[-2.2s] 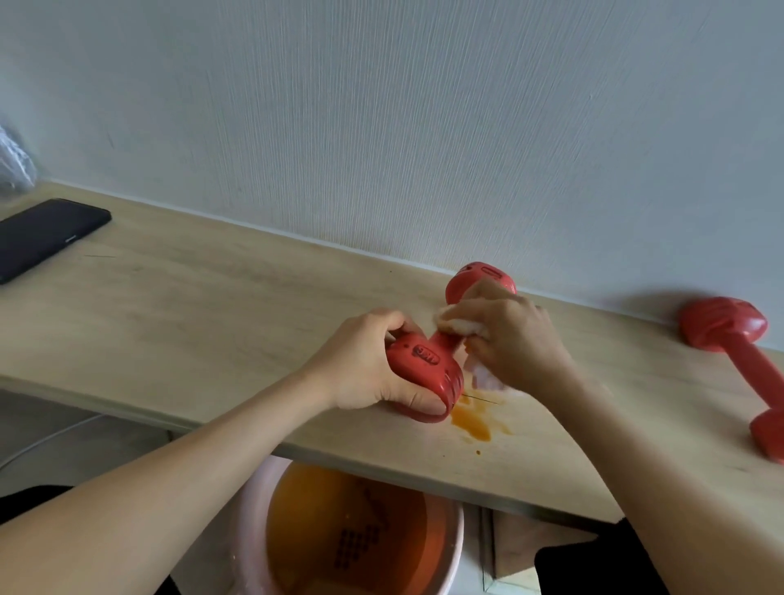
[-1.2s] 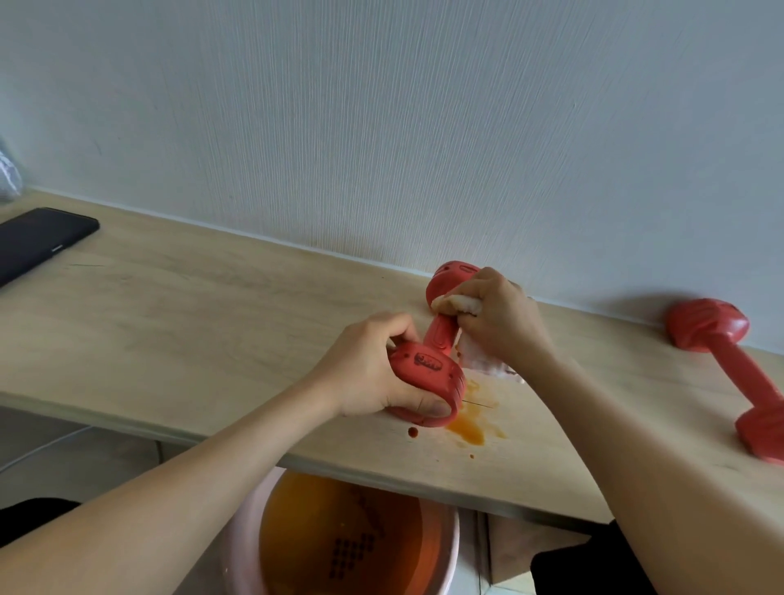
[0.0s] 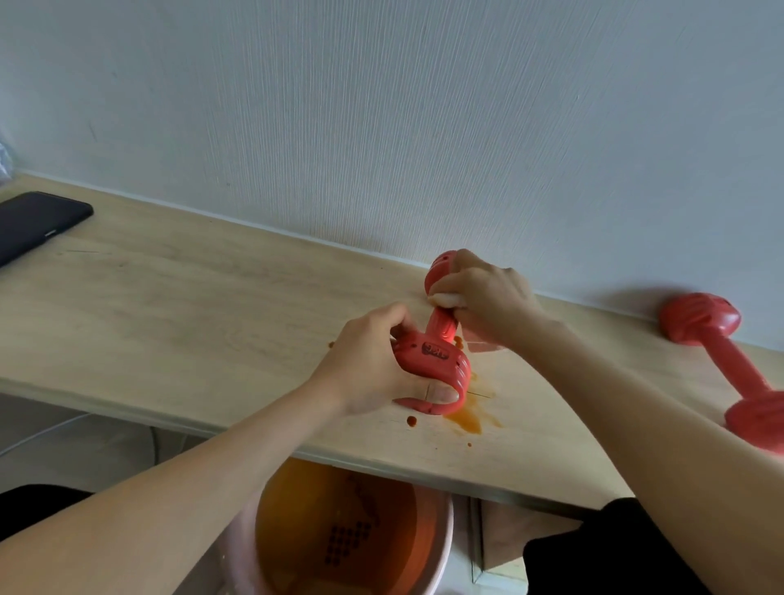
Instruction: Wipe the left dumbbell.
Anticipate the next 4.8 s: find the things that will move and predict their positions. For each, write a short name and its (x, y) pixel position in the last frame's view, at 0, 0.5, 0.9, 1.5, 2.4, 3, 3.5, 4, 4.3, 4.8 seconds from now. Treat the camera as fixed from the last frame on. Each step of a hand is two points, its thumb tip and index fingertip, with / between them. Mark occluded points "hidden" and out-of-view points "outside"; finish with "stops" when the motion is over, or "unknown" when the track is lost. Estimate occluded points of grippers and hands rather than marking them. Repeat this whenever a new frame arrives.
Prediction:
red dumbbell: (441, 326) (435, 318) (435, 318) (433, 316) (420, 314) (400, 308) (396, 311) (388, 309) (390, 310) (396, 315)
stained white cloth: (475, 319) (473, 322) (478, 334) (471, 338) (457, 313) (461, 356) (437, 325) (428, 313) (432, 316) (446, 333)
left hand: (458, 399)/(421, 345) (437, 376)/(405, 347) (443, 393)/(430, 320) (442, 390)/(428, 319) (412, 389)/(394, 338) (407, 394)/(401, 324) (403, 401)/(389, 332) (389, 394)/(369, 343) (399, 393)/(390, 324) (397, 405)/(390, 338)
right hand: (449, 301)/(429, 302) (448, 297)/(416, 287) (454, 318)/(416, 303) (457, 331)/(418, 320) (434, 286)/(405, 277) (424, 327)/(380, 307) (406, 291)/(389, 282) (398, 282)/(373, 270) (401, 285)/(375, 271) (397, 302)/(384, 286)

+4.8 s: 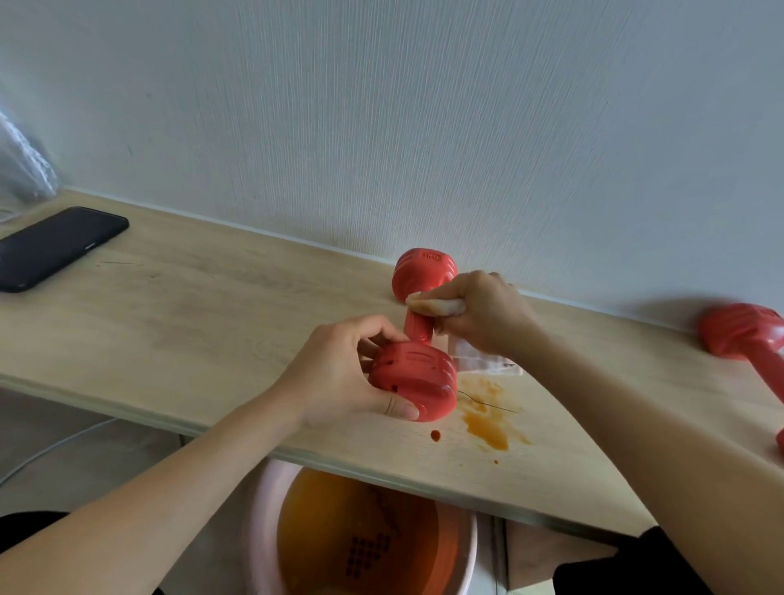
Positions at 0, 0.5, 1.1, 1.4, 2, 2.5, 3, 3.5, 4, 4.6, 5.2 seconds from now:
red dumbbell: (419, 328) (417, 327) (419, 329) (423, 330) (436, 339) (410, 341) (411, 340) (410, 340) (413, 332) stops
stained white cloth: (470, 346) (474, 355) (473, 343) (493, 379) (511, 397) (473, 361) (473, 358) (485, 372) (480, 381) (495, 392) (493, 396)
left hand: (420, 421)/(414, 351) (419, 420)/(410, 351) (418, 423)/(410, 357) (423, 421)/(419, 345) (444, 452)/(434, 358) (409, 446)/(400, 364) (410, 447)/(399, 364) (404, 443)/(387, 368) (401, 427)/(384, 363) (408, 426)/(407, 353) (413, 431)/(403, 359)
right hand: (420, 313)/(407, 297) (419, 319)/(411, 311) (427, 312)/(411, 293) (453, 354)/(414, 335) (450, 351)/(429, 341) (414, 322)/(390, 312) (420, 314)/(402, 301) (423, 336)/(402, 320) (416, 333)/(402, 320) (438, 360)/(410, 343) (440, 365)/(411, 342)

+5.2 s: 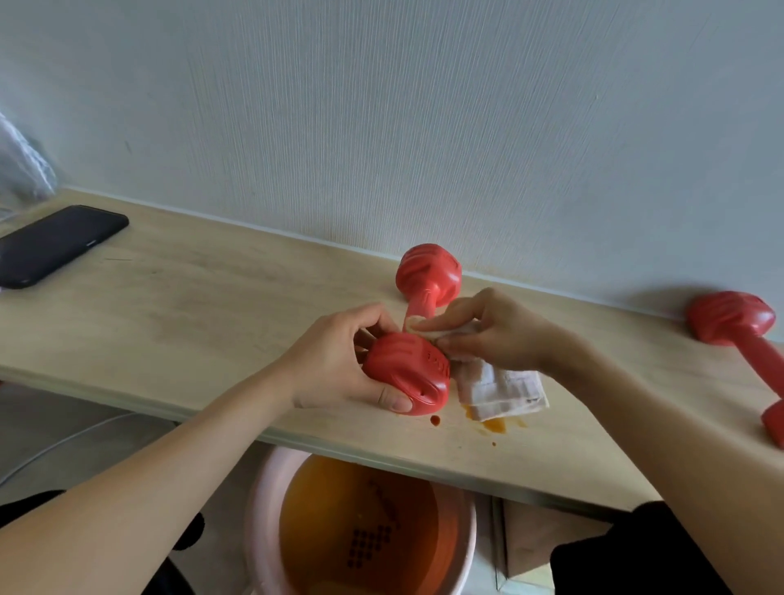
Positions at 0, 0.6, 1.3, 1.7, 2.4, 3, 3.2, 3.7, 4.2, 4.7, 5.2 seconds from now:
red dumbbell: (416, 323) (436, 325) (452, 331) (468, 336) (455, 324) (517, 310) (520, 313) (522, 312) (501, 316) (514, 318) (521, 322)
stained white cloth: (491, 380) (516, 366) (527, 388) (580, 345) (628, 324) (667, 322) (666, 317) (588, 326) (550, 333) (618, 299) (602, 299)
left hand: (415, 413)/(404, 346) (438, 414)/(430, 345) (452, 420)/(448, 353) (492, 313)/(453, 347) (486, 315)/(488, 314) (559, 282)/(551, 281) (562, 292)/(550, 290) (615, 304)/(568, 279) (562, 284)/(539, 287) (561, 286)/(557, 288) (571, 307)/(550, 317)
right hand: (439, 352)/(412, 330) (452, 346)/(421, 337) (468, 349)/(443, 332) (564, 319)/(545, 284) (645, 284)/(636, 287) (703, 284)/(688, 285) (701, 280)/(665, 274) (619, 288)/(611, 288) (511, 350)/(562, 293) (654, 259)/(649, 204) (639, 235)/(595, 239)

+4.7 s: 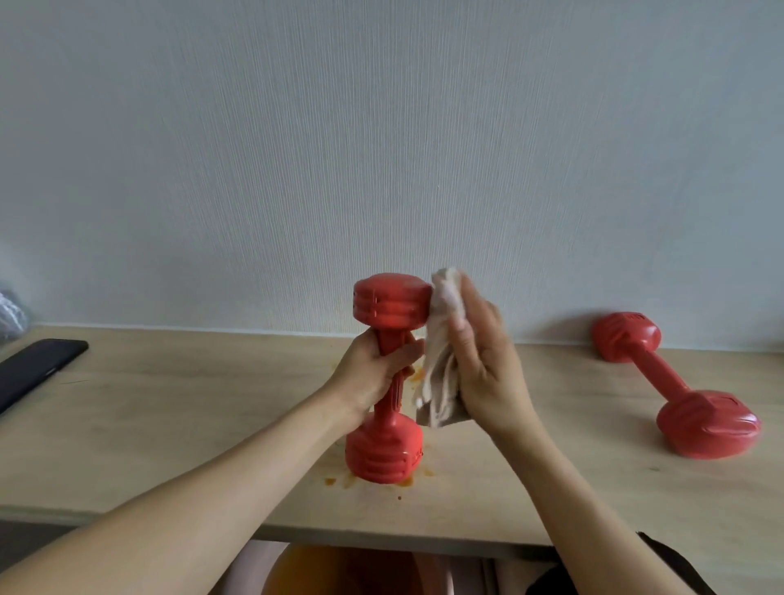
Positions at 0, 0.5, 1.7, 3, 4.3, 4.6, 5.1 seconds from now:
red dumbbell: (388, 378) (396, 380) (396, 381) (392, 378) (377, 375) stops
left hand: (424, 343)/(418, 346) (433, 360)/(423, 371) (424, 362)/(419, 377) (421, 361)/(417, 370) (405, 365)/(393, 363) (394, 363)/(387, 354) (394, 369)/(388, 365)
right hand: (453, 316)/(450, 273) (459, 295)/(437, 301) (458, 301)/(440, 294) (421, 308)/(425, 278) (432, 298)/(418, 324) (418, 305)/(434, 293) (434, 302)/(431, 312)

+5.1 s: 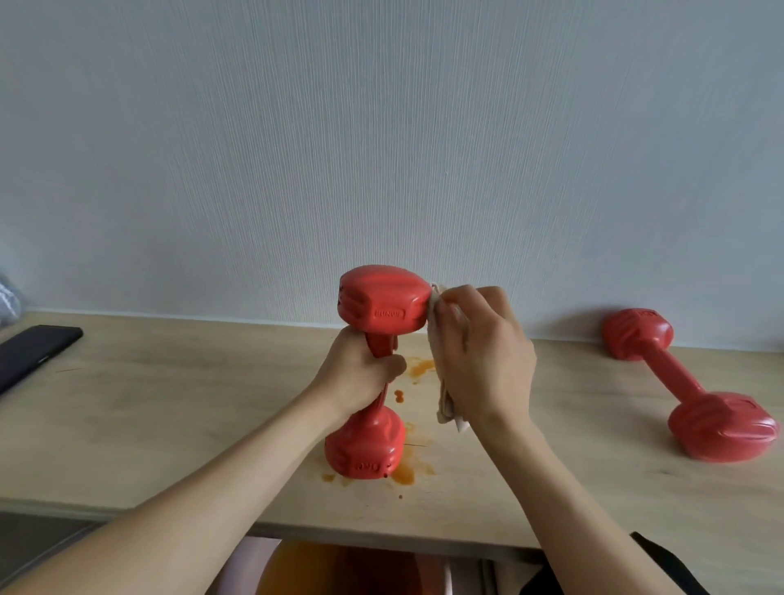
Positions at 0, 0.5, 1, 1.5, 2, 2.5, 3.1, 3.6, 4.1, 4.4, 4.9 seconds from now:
stained white cloth: (446, 356) (451, 357) (453, 359) (446, 365) (455, 370) (442, 366) (420, 353) (447, 362) (432, 363) (435, 363) (448, 365)
left hand: (397, 364)/(391, 360) (401, 363)/(393, 360) (396, 365)/(393, 359) (391, 361)/(389, 355) (397, 363)/(396, 357) (398, 365)/(390, 359) (400, 364)/(387, 364) (420, 364)/(408, 359) (410, 329)/(398, 336) (406, 338)/(394, 348) (407, 343)/(395, 353)
right hand: (441, 295)/(438, 305) (446, 298)/(442, 311) (452, 302)/(443, 313) (431, 304)/(436, 319) (440, 308)/(439, 317) (436, 304)/(433, 310) (413, 293)/(420, 286) (453, 289)/(446, 300) (415, 309)/(419, 299) (427, 304)/(422, 303) (440, 305)/(430, 310)

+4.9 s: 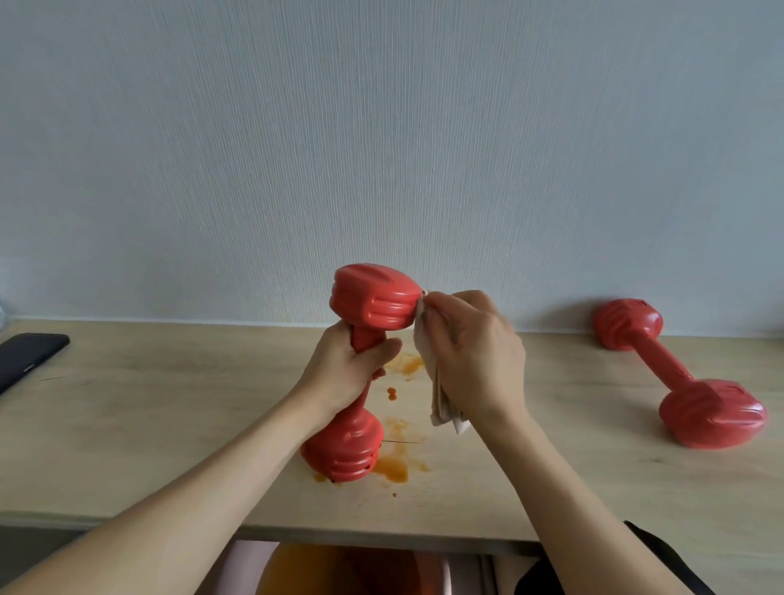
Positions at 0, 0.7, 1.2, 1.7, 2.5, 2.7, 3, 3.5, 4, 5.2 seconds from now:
red dumbbell: (360, 373) (374, 377) (370, 373) (378, 372) (374, 369) (375, 362) (371, 364) stops
stained white cloth: (437, 361) (459, 372) (450, 376) (458, 376) (455, 376) (450, 371) (435, 365) (428, 354) (433, 349) (437, 357)
left hand: (397, 340)/(385, 351) (411, 354)/(405, 357) (406, 351)/(399, 358) (412, 352)/(401, 361) (423, 352)/(396, 342) (407, 326)/(400, 331) (404, 328)/(395, 345) (402, 324)/(397, 339) (403, 335)/(401, 348) (402, 333)/(401, 339)
right hand: (427, 301)/(418, 306) (453, 314)/(436, 308) (442, 317)/(428, 319) (453, 316)/(438, 312) (443, 316)/(434, 318) (446, 308)/(441, 311) (446, 308)/(442, 304) (434, 292)/(430, 293) (447, 289)/(443, 286) (436, 295)/(430, 294)

